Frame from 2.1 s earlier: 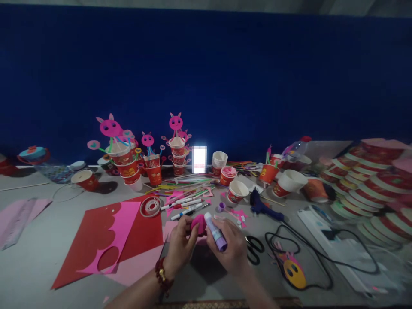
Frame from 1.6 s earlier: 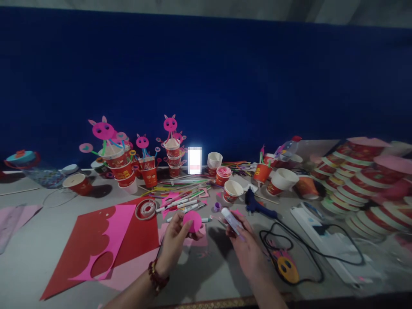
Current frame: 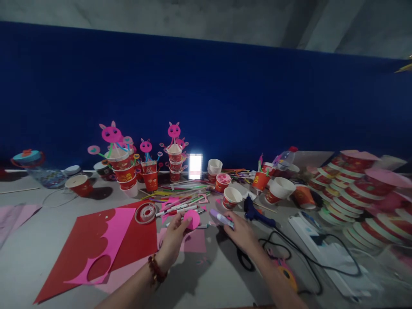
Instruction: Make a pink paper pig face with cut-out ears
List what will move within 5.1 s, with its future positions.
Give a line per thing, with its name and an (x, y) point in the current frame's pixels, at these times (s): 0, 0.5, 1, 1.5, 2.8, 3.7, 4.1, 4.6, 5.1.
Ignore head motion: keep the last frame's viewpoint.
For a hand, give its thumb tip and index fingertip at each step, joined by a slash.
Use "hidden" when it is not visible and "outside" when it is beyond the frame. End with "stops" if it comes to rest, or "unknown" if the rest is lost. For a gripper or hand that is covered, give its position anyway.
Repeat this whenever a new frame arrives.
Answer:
pink paper pig face: (192, 220) (210, 205) (206, 203) (203, 208) (190, 217) (187, 217) (194, 219) (200, 223) (194, 224)
purple glue stick: (222, 219) (224, 220) (224, 222) (222, 225) (224, 208) (217, 206) stops
left hand: (191, 215)/(190, 216) (208, 205)/(209, 204) (205, 202)/(205, 203) (203, 205)/(201, 207) (188, 216)/(186, 213) (186, 216)/(185, 215) (190, 223)/(190, 219) (198, 227)/(196, 223) (193, 223)/(188, 225)
right hand: (228, 224)/(223, 218) (226, 224)/(221, 219) (224, 225)/(219, 219) (221, 228)/(217, 219) (222, 212)/(222, 205) (211, 250)/(209, 252) (198, 238)/(195, 223) (203, 226)/(202, 231) (214, 259)/(209, 256)

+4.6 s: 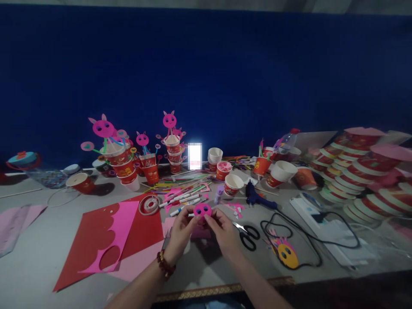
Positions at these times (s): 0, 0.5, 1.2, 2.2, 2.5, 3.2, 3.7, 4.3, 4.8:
pink paper pig face: (202, 211) (196, 213) (200, 217) (206, 229) (206, 228) (203, 224) stops
small pink paper ear: hidden hidden (217, 231) (214, 228) (214, 227) (209, 216) stops
left hand: (200, 215)/(199, 211) (195, 211)/(191, 214) (198, 216)/(194, 218) (198, 233)/(205, 231) (198, 232)/(205, 230) (203, 222)/(198, 225) stops
right hand: (205, 214)/(205, 218) (218, 243)/(213, 241) (221, 234)/(216, 233) (218, 229)/(216, 229) (217, 229)/(215, 229) (211, 218)/(209, 216) (208, 217)/(209, 219) (208, 218)/(209, 219) (209, 215)/(208, 214)

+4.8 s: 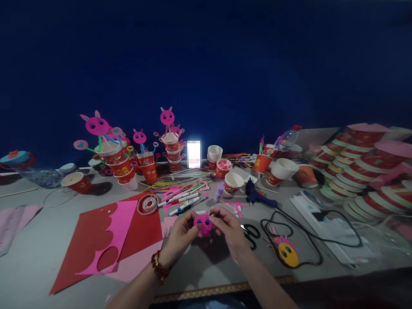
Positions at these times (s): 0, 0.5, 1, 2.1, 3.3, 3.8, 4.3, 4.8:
pink paper pig face: (203, 224) (199, 219) (197, 215) (204, 226) (204, 228) (203, 224) stops
small pink paper ear: hidden (205, 246) hidden (205, 215) (203, 215) (202, 213) hidden hidden
left hand: (205, 222)/(198, 225) (199, 217)/(195, 220) (197, 215)/(192, 217) (203, 222)/(200, 226) (205, 224)/(200, 226) (203, 221)/(198, 222) stops
right hand: (209, 215)/(208, 214) (217, 223)/(225, 238) (210, 249)/(205, 243) (212, 212)/(205, 214) (208, 216)/(201, 214) (213, 207)/(208, 208) (201, 215)/(204, 215) (202, 215)/(204, 216)

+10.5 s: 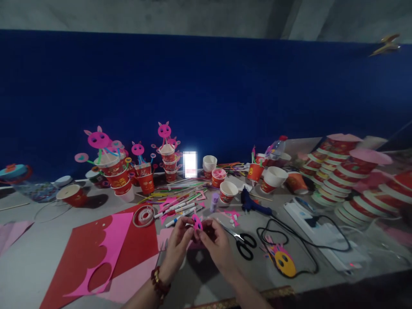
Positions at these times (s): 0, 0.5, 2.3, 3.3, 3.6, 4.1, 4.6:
blue hot glue gun: (252, 204) (252, 204) (235, 229) (218, 231) stops
left hand: (194, 226)/(194, 224) (187, 223)/(191, 222) (185, 224)/(198, 222) (186, 228)/(194, 224) stops
right hand: (199, 229)/(201, 228) (202, 237)/(201, 233) (235, 239)/(231, 228) (217, 242)/(220, 242) (219, 243)/(218, 235) (217, 241)/(221, 243) (217, 243)/(220, 243)

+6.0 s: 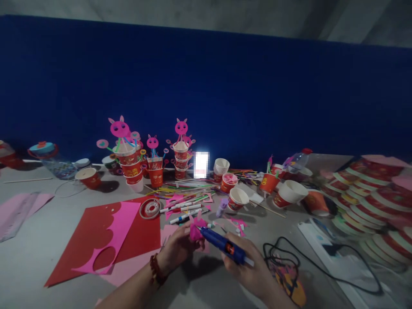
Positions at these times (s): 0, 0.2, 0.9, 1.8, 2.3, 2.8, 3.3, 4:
pink paper pig face: (197, 229) (193, 223) (195, 223) (198, 225) (201, 214) (200, 219) stops
blue hot glue gun: (223, 245) (240, 244) (264, 213) stops
left hand: (192, 229)/(201, 226) (189, 222)/(194, 225) (190, 223)/(197, 214) (196, 228)/(199, 220) (196, 221)/(195, 217) (197, 223)/(193, 221) (194, 221)/(192, 222) (193, 221)/(190, 223)
right hand: (224, 255)/(222, 252) (237, 257)/(229, 258) (270, 220)/(266, 209) (211, 243)/(213, 242) (204, 223)/(209, 229) stops

